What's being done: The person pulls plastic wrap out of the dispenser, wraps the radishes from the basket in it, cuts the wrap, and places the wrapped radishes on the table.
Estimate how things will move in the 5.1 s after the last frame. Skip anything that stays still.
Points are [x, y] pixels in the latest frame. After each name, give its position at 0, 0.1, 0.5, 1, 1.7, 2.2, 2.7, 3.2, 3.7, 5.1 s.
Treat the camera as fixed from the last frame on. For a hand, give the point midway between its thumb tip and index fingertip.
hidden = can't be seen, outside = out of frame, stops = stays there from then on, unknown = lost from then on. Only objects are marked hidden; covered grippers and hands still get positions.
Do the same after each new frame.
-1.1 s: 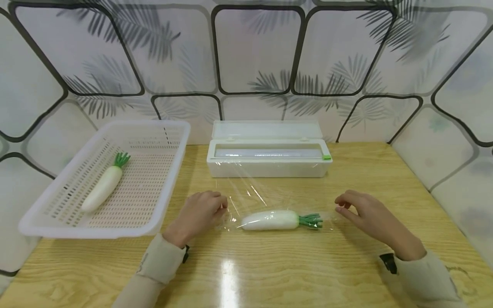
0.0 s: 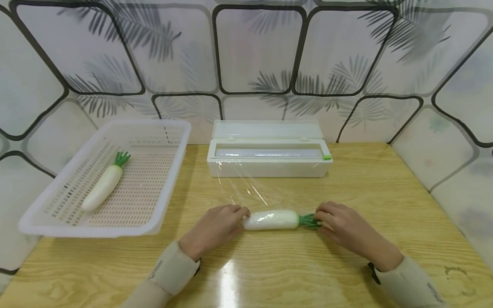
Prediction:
white radish with green top: [278, 220] [278, 220] [278, 217] [278, 210] [275, 206] [275, 206] [274, 199] [276, 194] [274, 191] [275, 185]
sheet of clear plastic wrap: [274, 203] [274, 203] [274, 200] [273, 195] [272, 192] [272, 193] [271, 188] [273, 186] [272, 183] [272, 179]
left hand: [244, 222] [244, 221] [246, 218] [248, 206] [245, 204] [243, 202] [246, 198] [246, 192] [249, 188] [258, 185]
right hand: [315, 225] [315, 225] [315, 220] [313, 211] [308, 208] [307, 204] [304, 195] [302, 196] [303, 188] [330, 168]

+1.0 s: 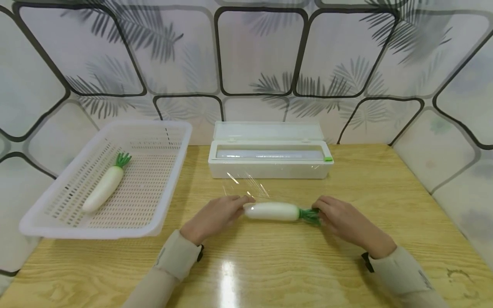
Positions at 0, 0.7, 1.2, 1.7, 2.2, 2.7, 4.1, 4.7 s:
white radish with green top: [279, 211] [276, 207] [277, 207] [275, 200] [277, 196] [275, 192] [277, 186] [264, 186]
sheet of clear plastic wrap: [274, 197] [274, 194] [273, 193] [273, 189] [274, 187] [273, 184] [274, 180] [263, 181]
left hand: [249, 208] [246, 206] [244, 204] [247, 199] [247, 194] [251, 189] [259, 186] [277, 175]
right hand: [314, 213] [309, 209] [309, 206] [306, 197] [303, 198] [304, 190] [331, 169] [328, 164]

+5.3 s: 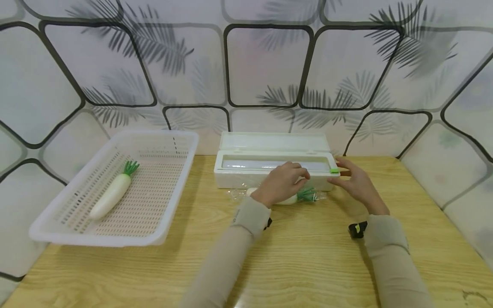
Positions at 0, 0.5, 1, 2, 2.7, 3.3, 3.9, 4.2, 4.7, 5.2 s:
green cutter slider of the wrap dispenser: [334, 170] [334, 170] [334, 170] hidden hidden [328, 171] [315, 172] [307, 171] [278, 170] [227, 168]
left hand: [307, 181] [319, 171] [330, 168] [333, 172] [332, 171] [328, 172] [315, 171] [307, 171] [277, 170] [227, 169]

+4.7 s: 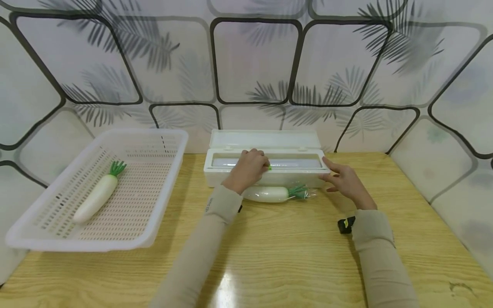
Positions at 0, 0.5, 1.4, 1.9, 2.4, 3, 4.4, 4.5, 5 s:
green cutter slider of the wrap dispenser: [269, 169] [217, 167] [211, 167] stops
left hand: [268, 168] [217, 168] [210, 166] [220, 168] [222, 170] [222, 170] [219, 174] [220, 175] [220, 191]
right hand: [320, 166] [320, 165] [320, 166] [323, 169] [318, 171] [319, 172] [322, 175] [323, 176] [324, 188]

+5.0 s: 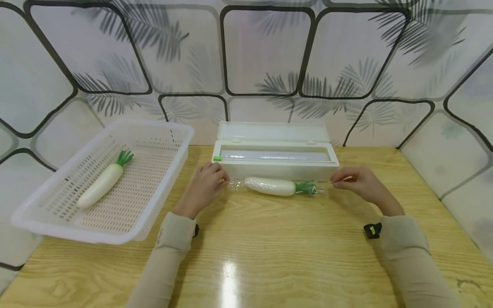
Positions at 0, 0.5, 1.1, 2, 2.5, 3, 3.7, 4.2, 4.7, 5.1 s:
white radish with green top: [277, 187] [277, 187] [277, 187] [277, 190] [277, 194] stops
sheet of clear plastic wrap: [277, 185] [278, 187] [278, 186] [277, 190] [277, 194] stops
left hand: [228, 183] [231, 190] [233, 182] [244, 186] [242, 191] [243, 193] [244, 188] stops
right hand: [332, 182] [326, 195] [327, 183] [315, 184] [317, 191] [317, 195] [314, 192] stops

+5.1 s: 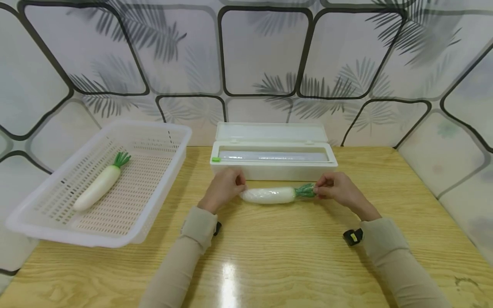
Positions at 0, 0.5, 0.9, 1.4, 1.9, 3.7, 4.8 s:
white radish with green top: [276, 195] [277, 193] [278, 193] [287, 191] [306, 190] [382, 184] [388, 183]
sheet of clear plastic wrap: [276, 195] [277, 193] [278, 193] [287, 191] [306, 190] [383, 185] [389, 185]
left hand: [245, 187] [248, 194] [247, 195] [257, 194] [279, 203] [357, 215] [333, 216]
right hand: [314, 190] [313, 190] [315, 188] [322, 182] [336, 176] [383, 172] [394, 172]

